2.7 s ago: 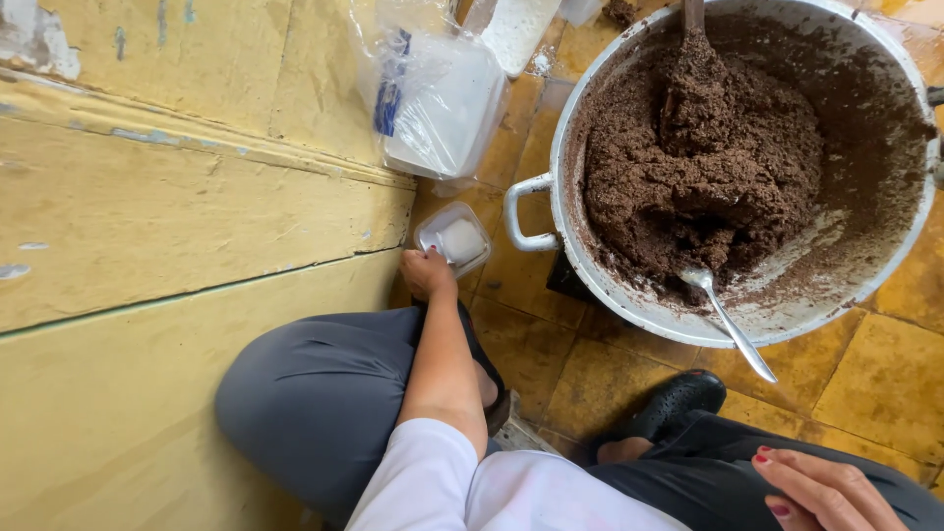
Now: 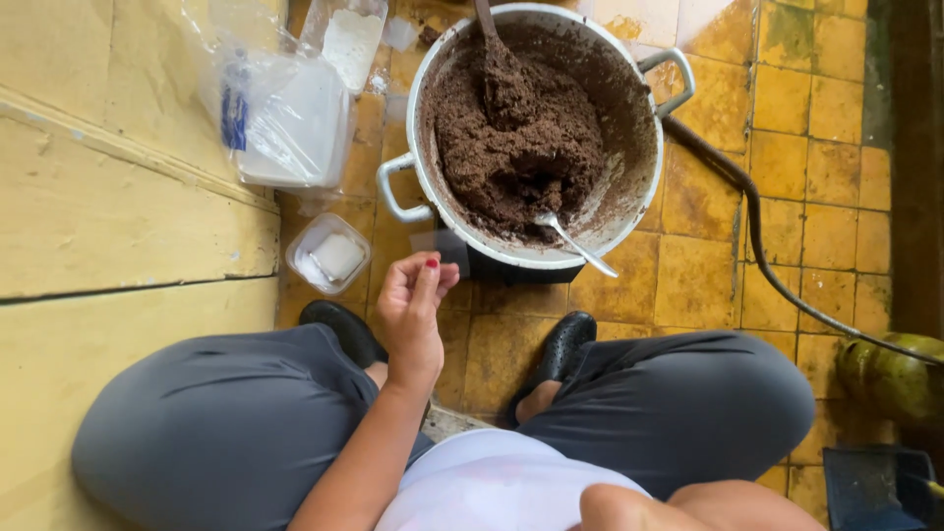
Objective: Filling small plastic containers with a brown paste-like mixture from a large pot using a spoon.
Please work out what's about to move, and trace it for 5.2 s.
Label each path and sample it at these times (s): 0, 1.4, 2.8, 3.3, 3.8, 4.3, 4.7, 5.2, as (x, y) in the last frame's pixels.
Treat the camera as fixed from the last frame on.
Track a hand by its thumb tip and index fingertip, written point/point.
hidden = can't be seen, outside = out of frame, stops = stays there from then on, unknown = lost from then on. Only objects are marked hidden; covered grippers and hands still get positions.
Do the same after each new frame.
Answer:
metal spoon: (574, 243) (544, 193) (543, 193) (546, 190) (543, 193) (518, 194) (508, 195) (491, 212)
small clear plastic wrapper: (440, 252) (465, 269) (474, 268) stops
left hand: (429, 265)/(432, 263) (456, 282)/(465, 266) (462, 282)/(470, 268) stops
right hand: (659, 499)/(627, 504) (549, 210)/(538, 196) (558, 191)/(549, 186) (572, 191)/(561, 185) (571, 193)/(559, 188) (548, 195)/(535, 188) (527, 209)/(513, 200) (505, 222)/(491, 212)

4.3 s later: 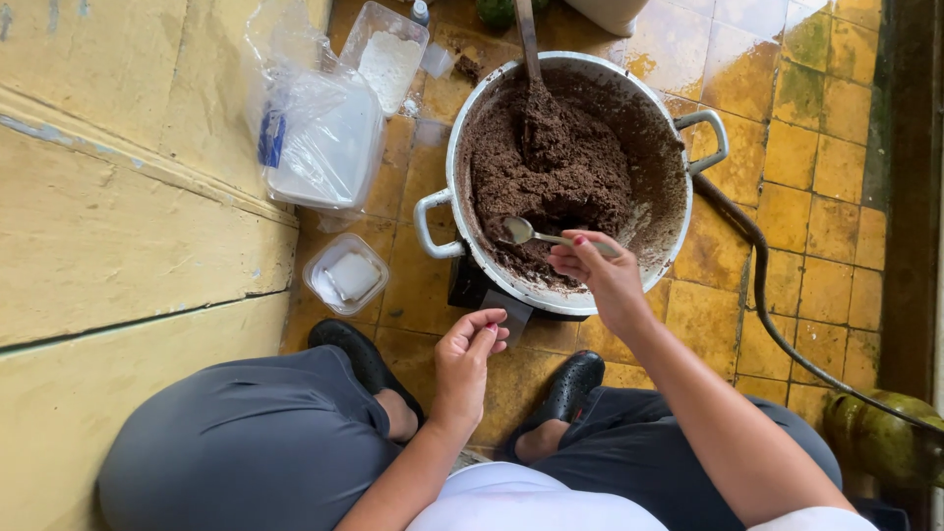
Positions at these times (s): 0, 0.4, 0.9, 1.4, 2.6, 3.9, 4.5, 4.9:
metal spoon: (549, 237) (540, 239) (521, 254) (535, 249) (569, 269) (525, 330) (528, 327) (545, 317)
small clear plastic wrapper: (506, 314) (505, 314) (503, 316) (503, 315) (474, 297) (479, 305) stops
left hand: (493, 327)/(503, 313) (492, 327)/(502, 311) (491, 326)/(501, 312) (491, 326)/(500, 311) (473, 311)/(473, 282) (472, 328)/(461, 286) (468, 329)/(456, 289) (465, 324)/(452, 286)
right hand: (579, 242)/(566, 233) (559, 255)/(545, 245) (536, 266)/(523, 254) (553, 255)/(540, 247) (579, 316)/(567, 279) (540, 350)/(528, 336) (543, 347)/(533, 333) (561, 333)/(554, 318)

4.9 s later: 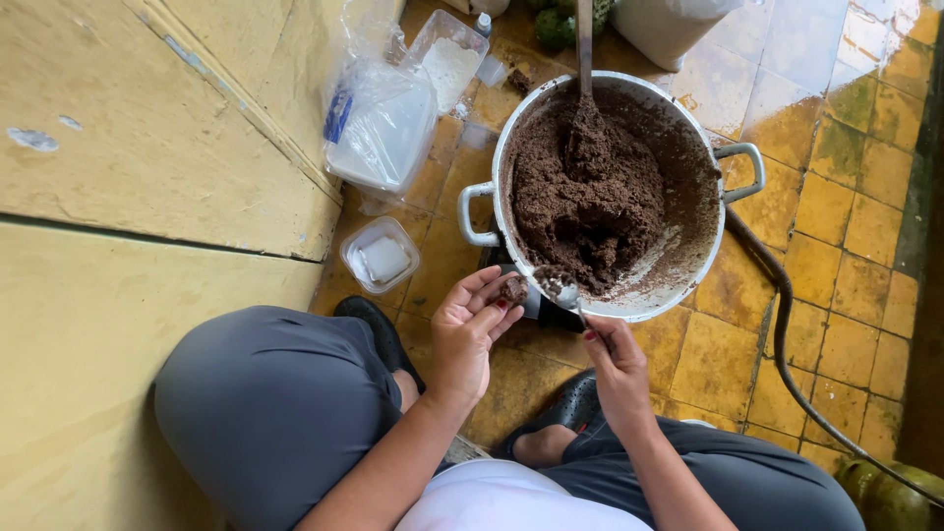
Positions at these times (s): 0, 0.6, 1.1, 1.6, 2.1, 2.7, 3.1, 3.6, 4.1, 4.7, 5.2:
metal spoon: (580, 313) (615, 294) (638, 309) stops
small clear plastic wrapper: (513, 291) (530, 297) (540, 310) (543, 323) (545, 327) (558, 332) (554, 328) (572, 350) (592, 393) (573, 353) (582, 372)
left hand: (504, 307)/(496, 269) (507, 307)/(499, 268) (516, 310)/(520, 287) (525, 316)/(531, 312) (529, 316)/(536, 310) (563, 347)/(561, 318) (555, 335)/(556, 317) (551, 331)/(571, 337) (583, 390)/(583, 364) (569, 358)/(569, 337) (573, 371)/(576, 360)
right hand: (591, 334)/(586, 318) (625, 323)/(625, 308) (556, 334)/(556, 314) (567, 335)/(559, 318) (576, 334)/(557, 311) (579, 348)/(572, 320) (580, 356)/(582, 336) (603, 344)/(600, 339) (606, 360)/(597, 353) (600, 359)/(596, 352) (601, 371)/(590, 332)

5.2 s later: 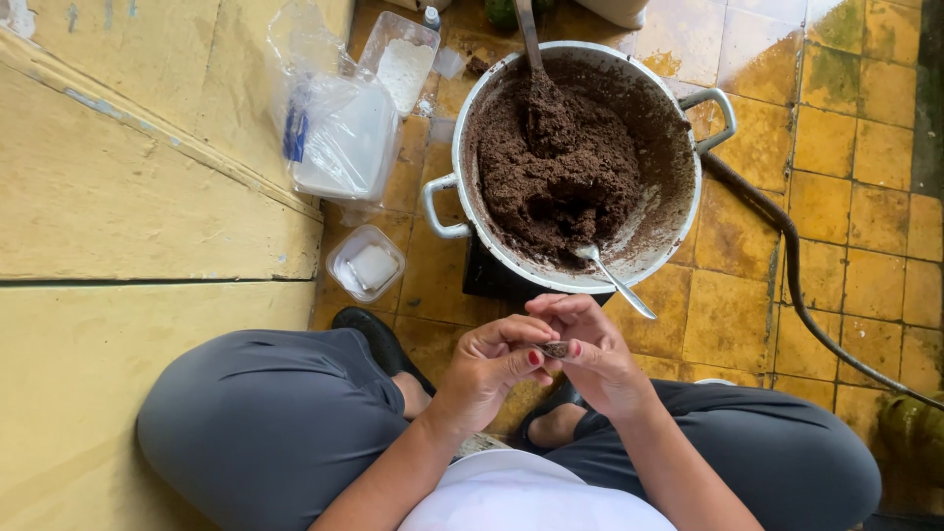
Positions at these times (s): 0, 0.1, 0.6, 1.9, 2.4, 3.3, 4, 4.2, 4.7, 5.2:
small clear plastic wrapper: (553, 350) (555, 352) (558, 357) (547, 329) (534, 335) (542, 351) (536, 332) stops
left hand: (542, 350)/(546, 338) (542, 352)/(546, 341) (544, 356)/(547, 344) (540, 342)/(543, 318) (525, 325)/(533, 304) (533, 333)/(537, 334) (525, 324)/(528, 315) (523, 322)/(526, 312) (522, 322)/(523, 312) (526, 325)/(527, 319)
right hand: (570, 346)/(557, 308) (570, 353)/(549, 311) (575, 360)/(535, 316) (562, 331)/(549, 292) (547, 326)/(545, 323) (549, 333)/(550, 342) (543, 341)/(543, 320) stops

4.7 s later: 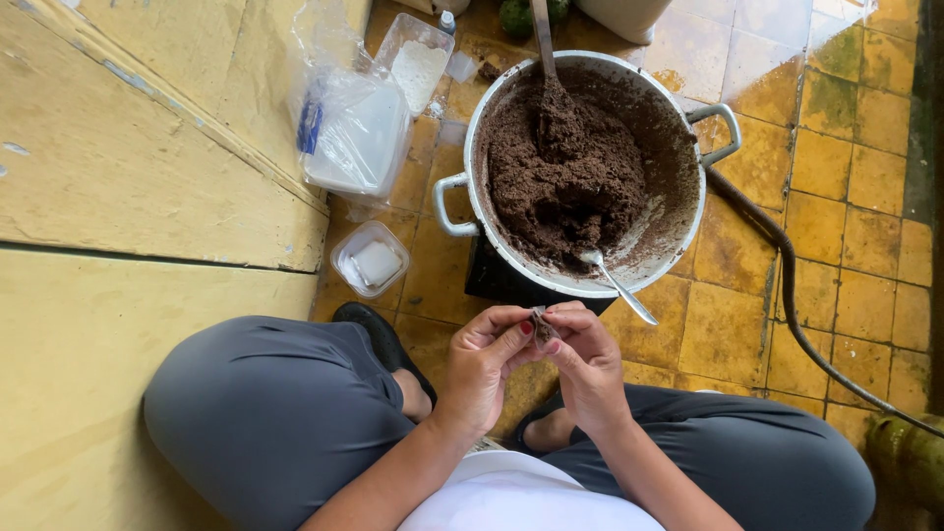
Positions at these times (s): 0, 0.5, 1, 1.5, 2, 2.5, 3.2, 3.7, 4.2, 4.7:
small clear plastic wrapper: (541, 326) (544, 325) (554, 309) (578, 243) (564, 222) (561, 222) (583, 254) stops
left hand: (529, 322)/(530, 313) (534, 325)/(535, 319) (543, 315)/(548, 303) (554, 253)/(557, 232) (541, 231)/(549, 208) (536, 221)/(545, 201) (573, 272)/(574, 249) (571, 272)/(572, 256) (570, 268)/(568, 250) (569, 271)/(569, 261)
right hand: (549, 338)/(549, 317) (552, 337)/(552, 320) (572, 321)/(569, 304) (600, 264)/(600, 248) (589, 240)/(581, 227) (604, 218)/(568, 189) (603, 269)/(601, 252) (596, 271)/(596, 253) (598, 267)/(595, 254) (592, 268)/(592, 259)

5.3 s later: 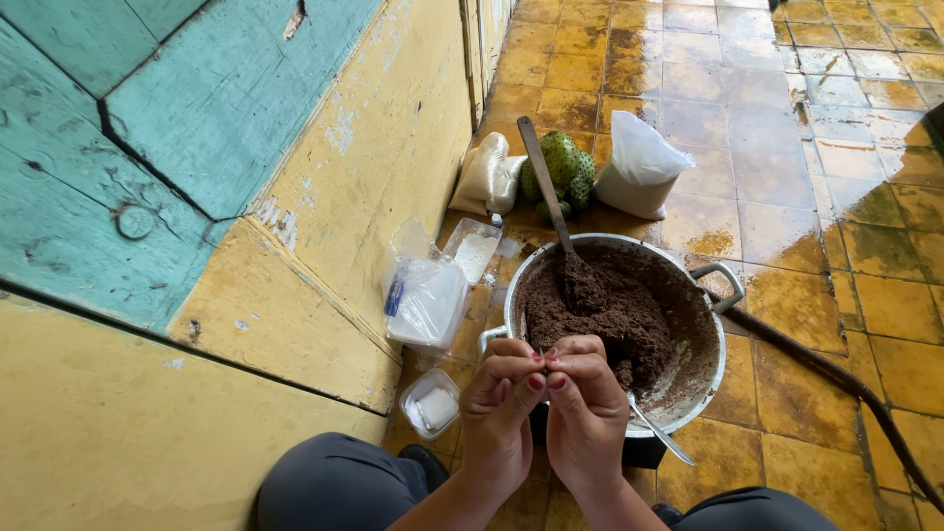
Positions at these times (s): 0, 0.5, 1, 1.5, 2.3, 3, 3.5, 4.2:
small clear plastic wrapper: (546, 367) (544, 368) (548, 360) (635, 366) outside hidden hidden hidden
left hand: (538, 378)/(537, 370) (538, 379)/(536, 374) (540, 369)/(533, 362) (564, 388)/(557, 364) (587, 468)/(598, 464) (450, 410)/(450, 408) (414, 418)/(411, 406) (400, 418)/(398, 420)
right hand: (558, 378)/(553, 371) (557, 379)/(553, 372) (558, 372)/(552, 353) (658, 380)/(652, 356) outside outside outside/(820, 523) outside

